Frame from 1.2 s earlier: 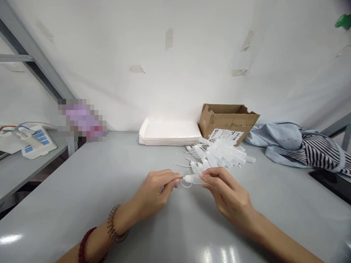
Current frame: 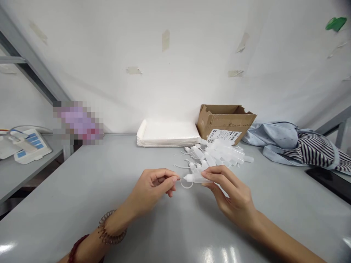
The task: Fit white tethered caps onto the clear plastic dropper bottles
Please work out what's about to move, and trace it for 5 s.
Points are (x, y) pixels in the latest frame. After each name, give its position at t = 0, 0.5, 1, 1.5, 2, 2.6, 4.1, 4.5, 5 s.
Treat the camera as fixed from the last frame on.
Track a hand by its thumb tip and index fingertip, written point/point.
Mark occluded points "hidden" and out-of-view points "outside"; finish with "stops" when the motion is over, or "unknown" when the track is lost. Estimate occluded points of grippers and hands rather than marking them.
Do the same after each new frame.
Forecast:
clear dropper bottle with white tethered cap: (197, 178) (197, 180) (198, 181) (198, 181) (199, 181) (180, 188) (171, 185) stops
left hand: (176, 178)/(180, 186) (176, 180)/(180, 189) (177, 181)/(181, 191) (177, 182)/(180, 192) (177, 178)/(180, 187) (169, 186)/(165, 194) (175, 185)/(174, 181) (185, 191)/(189, 181) (178, 176)/(176, 172)
right hand: (214, 180)/(201, 177) (214, 183)/(201, 179) (213, 184)/(201, 181) (213, 183)/(201, 181) (211, 185)/(202, 182) (192, 189)/(190, 186) (203, 176)/(202, 176) (199, 183)/(204, 188) (200, 187)/(198, 187)

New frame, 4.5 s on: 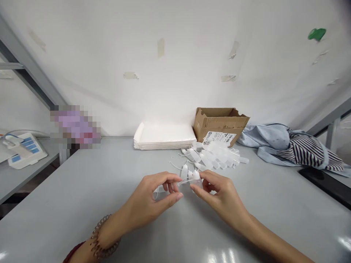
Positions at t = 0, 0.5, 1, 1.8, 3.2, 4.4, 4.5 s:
clear dropper bottle with white tethered cap: (199, 182) (198, 185) (195, 194) stops
left hand: (180, 192)/(184, 183) (173, 178)/(171, 175) (177, 187)/(177, 188) (180, 185)/(178, 185) (177, 186)/(180, 183) (177, 192)/(190, 188) (177, 192)/(190, 188)
right hand: (194, 184)/(199, 190) (194, 189)/(193, 189) (194, 200)/(186, 190) (195, 202)/(187, 189) (193, 198)/(184, 192) stops

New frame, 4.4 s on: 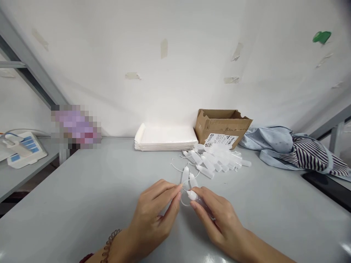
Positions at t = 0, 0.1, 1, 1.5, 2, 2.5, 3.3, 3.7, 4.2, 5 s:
clear dropper bottle with white tethered cap: (196, 198) (196, 198) (194, 197) (198, 191) (197, 193) (196, 193) (174, 203) stops
clear dropper bottle with white tethered cap: (193, 181) (193, 181) (193, 181) (193, 181) (193, 181) (193, 181) (193, 181) (193, 181) (202, 188) (198, 185)
left hand: (179, 195)/(193, 192) (179, 195)/(193, 192) (179, 196)/(192, 194) (177, 193)/(194, 182) (180, 199)/(195, 182) (178, 196)/(192, 184) (162, 195)/(160, 207) (165, 180)/(161, 189) (171, 185)/(173, 184) (173, 177)/(174, 187)
right hand: (196, 205)/(187, 197) (195, 205)/(188, 198) (196, 205)/(189, 201) (195, 197)/(188, 190) (196, 201)/(188, 190) (194, 199)/(186, 190) (190, 192)/(182, 178) (194, 185)/(198, 185) (202, 190)/(209, 198) (199, 191)/(201, 195)

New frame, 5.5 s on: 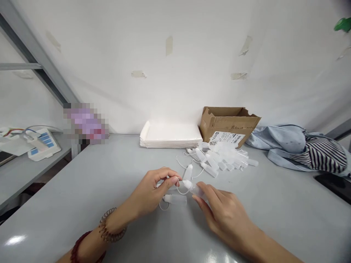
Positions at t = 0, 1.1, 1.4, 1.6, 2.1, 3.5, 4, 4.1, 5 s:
left hand: (178, 176)/(182, 186) (179, 177)/(182, 187) (179, 178)/(183, 188) (178, 180)/(181, 192) (179, 182)/(180, 196) (177, 182)/(185, 184) (179, 185)/(187, 188) (179, 185)/(187, 188) (177, 187)/(185, 193)
right hand: (200, 195)/(197, 190) (199, 199)/(196, 196) (199, 198)/(195, 195) (201, 200)/(196, 195) (200, 200)/(195, 200) (194, 199)/(193, 196) (195, 201)/(194, 200) stops

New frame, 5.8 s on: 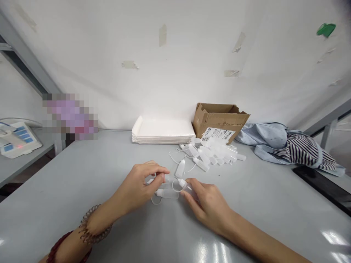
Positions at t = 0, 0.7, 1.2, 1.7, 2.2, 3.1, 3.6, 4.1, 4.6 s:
clear dropper bottle with white tethered cap: (186, 186) (185, 196) (192, 195) stops
clear dropper bottle with white tethered cap: (180, 169) (180, 169) (180, 167) (188, 171) (189, 173) (187, 179) (193, 171) (193, 173) (194, 175)
left hand: (163, 174)/(172, 177) (164, 175)/(170, 178) (163, 175)/(170, 179) (162, 173)/(169, 177) (163, 165)/(167, 157) (163, 166)/(170, 160) (171, 175)/(172, 181) (173, 177)/(174, 183) (172, 179)/(175, 184)
right hand: (185, 192)/(185, 191) (187, 182)/(184, 182) (182, 182)/(176, 174) (191, 174)/(183, 175) (193, 176)/(187, 172) (193, 178)/(186, 176) (199, 169)/(194, 167) (197, 173)/(193, 171) (198, 175)/(191, 172)

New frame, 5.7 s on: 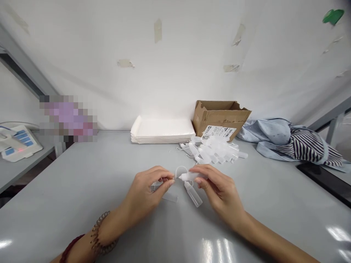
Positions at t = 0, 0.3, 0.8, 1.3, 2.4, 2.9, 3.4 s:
clear dropper bottle with white tethered cap: (192, 176) (191, 177) (189, 179) (187, 183) (190, 181) stops
left hand: (171, 179)/(175, 182) (170, 177)/(173, 185) (170, 179)/(173, 187) (173, 182)/(174, 190) (169, 182)/(174, 188) (171, 182)/(174, 191) (171, 181)/(172, 191)
right hand: (198, 178)/(189, 173) (198, 181)/(189, 174) (199, 183)/(188, 176) (197, 188)/(185, 178) (199, 182)/(187, 177) (199, 184)/(187, 178) (197, 185)/(186, 178)

